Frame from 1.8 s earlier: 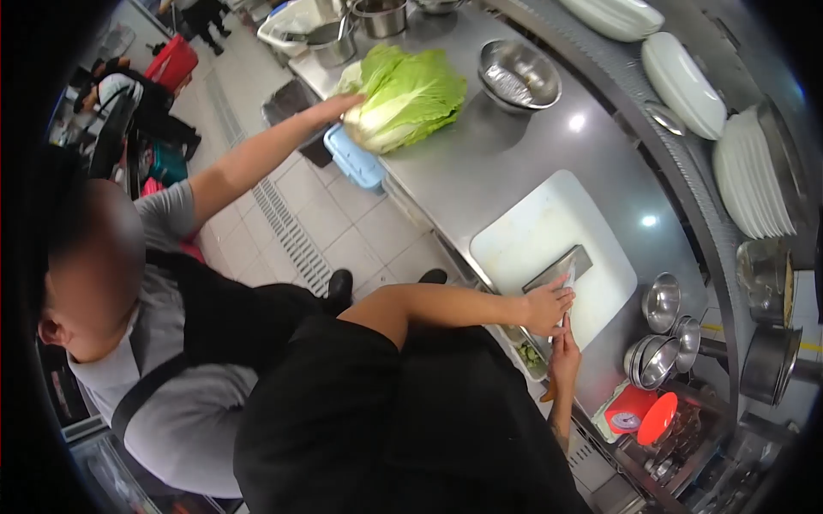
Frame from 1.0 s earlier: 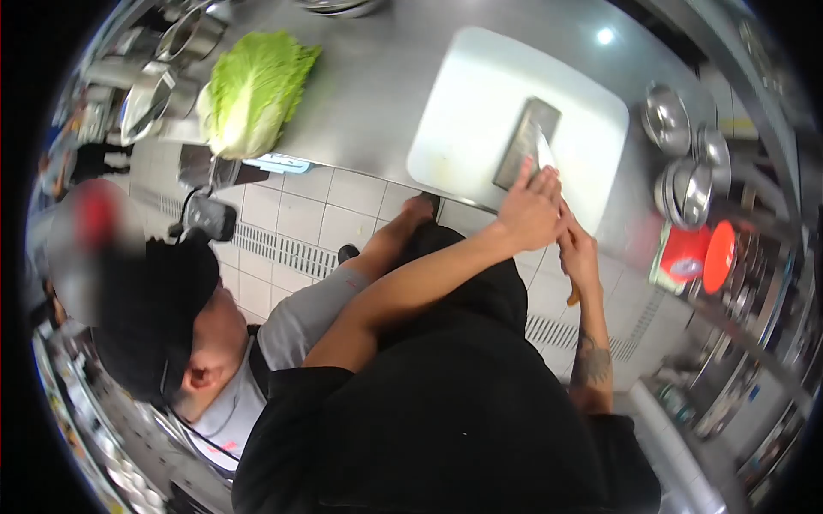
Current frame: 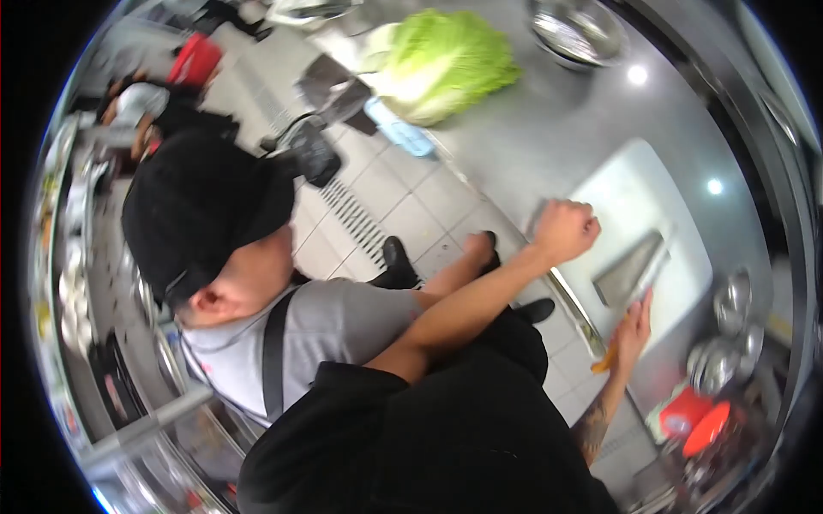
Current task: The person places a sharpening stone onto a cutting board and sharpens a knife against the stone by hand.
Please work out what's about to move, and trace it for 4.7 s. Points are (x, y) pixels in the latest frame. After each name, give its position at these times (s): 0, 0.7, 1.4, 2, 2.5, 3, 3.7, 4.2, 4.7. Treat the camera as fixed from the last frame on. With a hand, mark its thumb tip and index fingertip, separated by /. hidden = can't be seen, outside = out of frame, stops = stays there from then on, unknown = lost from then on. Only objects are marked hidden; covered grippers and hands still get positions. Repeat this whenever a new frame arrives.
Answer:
knife with orange handle: (639, 296) (642, 300) (653, 324) (651, 320) (652, 317) (651, 314) (650, 321) (656, 318) (650, 332)
left hand: (591, 219)/(581, 223) (521, 204)/(514, 220) (525, 456)/(519, 463) (503, 476)/(506, 479) (516, 488)/(520, 488) (513, 481)/(517, 480) (500, 461)/(505, 461) (514, 418)/(512, 420) (581, 398)/(577, 392)
right hand: (634, 305)/(646, 289) (641, 309)/(651, 294) (652, 330)/(660, 304) (652, 325)/(663, 298) (653, 322)/(660, 296) (654, 319)/(660, 293) (655, 327)/(661, 300) stops

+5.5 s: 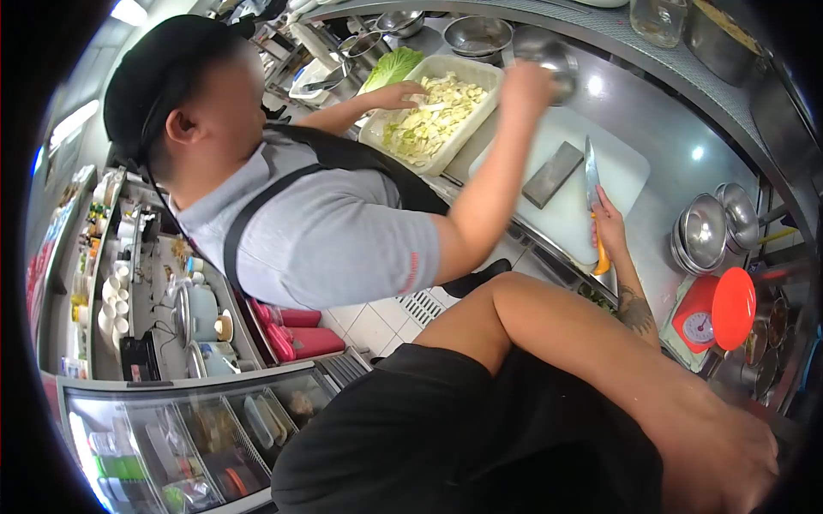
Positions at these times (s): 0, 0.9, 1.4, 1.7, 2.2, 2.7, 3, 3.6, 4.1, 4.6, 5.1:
knife with orange handle: (594, 203) (596, 199) (599, 198) (586, 204) (569, 192) (568, 248) (571, 216) (575, 205) (571, 233) (569, 239) (576, 214)
right hand: (595, 204)/(596, 187) (597, 201)/(601, 185) (598, 200)/(605, 184) (583, 210)/(589, 190) (565, 195)/(570, 178) (567, 256)/(572, 231) (569, 217)/(572, 197) (573, 210)/(575, 192) (570, 240)/(570, 218) (568, 245)/(570, 224) (574, 219)/(577, 202)

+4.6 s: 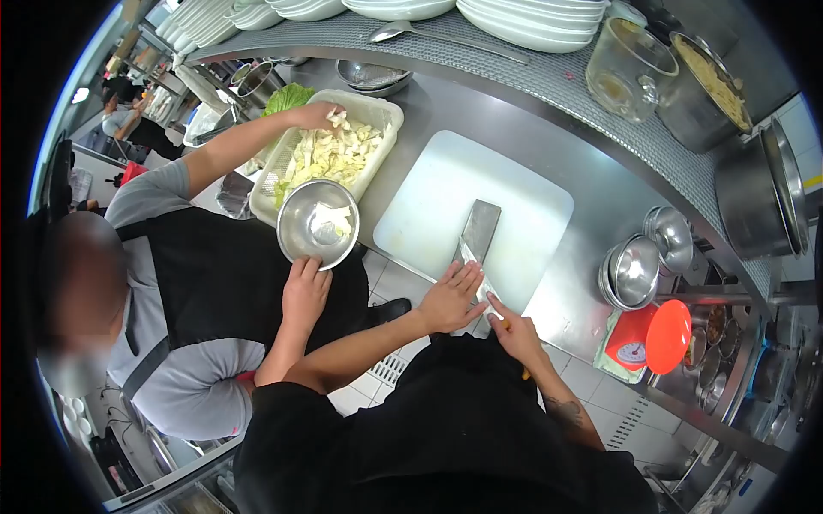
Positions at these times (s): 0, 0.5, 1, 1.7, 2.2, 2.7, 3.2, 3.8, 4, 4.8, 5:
knife with orange handle: (491, 306) (497, 277) (500, 243) (498, 294) (490, 260) (490, 231) (484, 237) (490, 230) (496, 277) (511, 283) (508, 260)
left hand: (483, 301)/(478, 267) (492, 265)/(485, 235) (497, 226)/(490, 201) (495, 272)/(487, 244) (487, 248)/(486, 222) (483, 224)/(479, 200) (476, 227)/(473, 203) (485, 219)/(477, 190) (488, 269)/(480, 235) (507, 276)/(500, 242) (506, 247)/(499, 218)
right hand: (491, 312)/(491, 289) (495, 283)/(497, 262) (497, 245)/(499, 226) (496, 289)/(498, 272) (492, 266)/(494, 249) (486, 242)/(488, 225) (482, 244)/(484, 229) (488, 230)/(489, 221) (491, 280)/(492, 262) (511, 284)/(511, 266) (508, 262)/(510, 245)

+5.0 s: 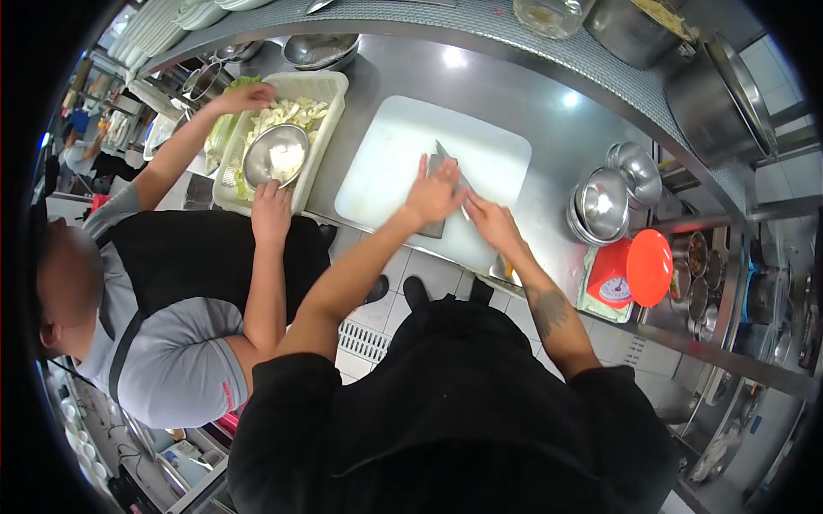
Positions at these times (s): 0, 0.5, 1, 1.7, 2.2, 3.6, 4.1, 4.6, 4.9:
knife with orange handle: (471, 208) (468, 197) (469, 204) (460, 164) (461, 173) (503, 237) (498, 216) (488, 201) (493, 191)
left hand: (466, 196)/(455, 170) (464, 191)/(453, 165) (464, 199)/(453, 169) (455, 147)/(441, 128) (426, 200)/(411, 168) (481, 247)/(475, 214) (480, 230)/(469, 199) (477, 224)/(462, 196) (481, 218)/(460, 192)
right hand: (470, 209)/(470, 194) (465, 204)/(465, 188) (467, 206)/(467, 191) (459, 165)/(458, 152) (473, 193)/(457, 171) (501, 259)/(496, 236) (497, 241)/(492, 222) (501, 227)/(488, 209) (509, 215)/(488, 199)

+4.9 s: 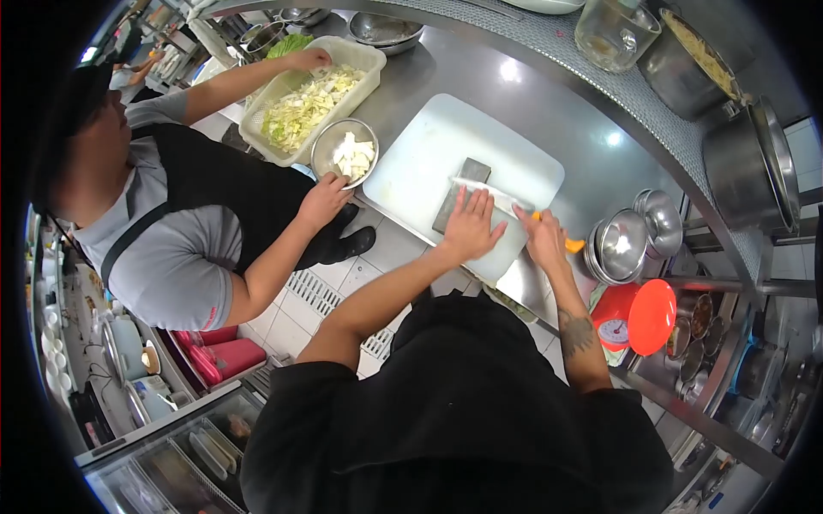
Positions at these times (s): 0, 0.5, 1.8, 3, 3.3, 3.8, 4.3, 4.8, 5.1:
knife with orange handle: (518, 206) (499, 183) (478, 181) (519, 190) (525, 186) (525, 200) (527, 185) (487, 191) (484, 183)
left hand: (501, 229)/(486, 199) (492, 213)/(466, 187) (474, 219)/(453, 190) (506, 213)/(489, 183) (511, 210)/(495, 179) (513, 221)/(496, 187) (508, 211)/(489, 177) (476, 222)/(453, 189) (474, 220)/(450, 187)
right hand: (528, 233)/(512, 212) (520, 207)/(496, 190) (505, 194)/(478, 188) (544, 210)/(520, 194) (546, 214)/(524, 195) (546, 221)/(525, 201) (543, 212)/(522, 194) (517, 207)/(491, 192) (513, 204)/(484, 190)

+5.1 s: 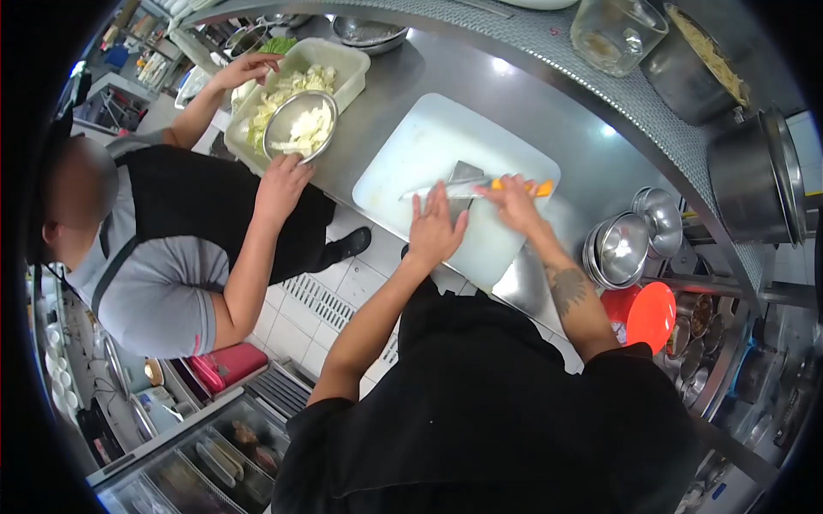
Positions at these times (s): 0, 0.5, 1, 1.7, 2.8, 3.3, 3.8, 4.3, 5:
knife with orange handle: (477, 188) (469, 213) (475, 204) (494, 195) (520, 195) (522, 183) (506, 196) (488, 181) (470, 195)
left hand: (467, 228)/(442, 194) (461, 252)/(433, 218) (466, 245)/(435, 211) (491, 231)/(462, 195) (508, 219)/(486, 180) (511, 212)/(489, 173) (492, 226)/(470, 187) (479, 216)/(452, 180) (465, 237)/(434, 205)
right hand: (507, 208)/(478, 194) (489, 219)/(465, 217) (496, 219)/(466, 214) (521, 215)/(494, 205) (542, 212)/(520, 197) (542, 211)/(522, 194) (528, 211)/(506, 196) (511, 201)/(486, 188) (497, 211)/(468, 206)

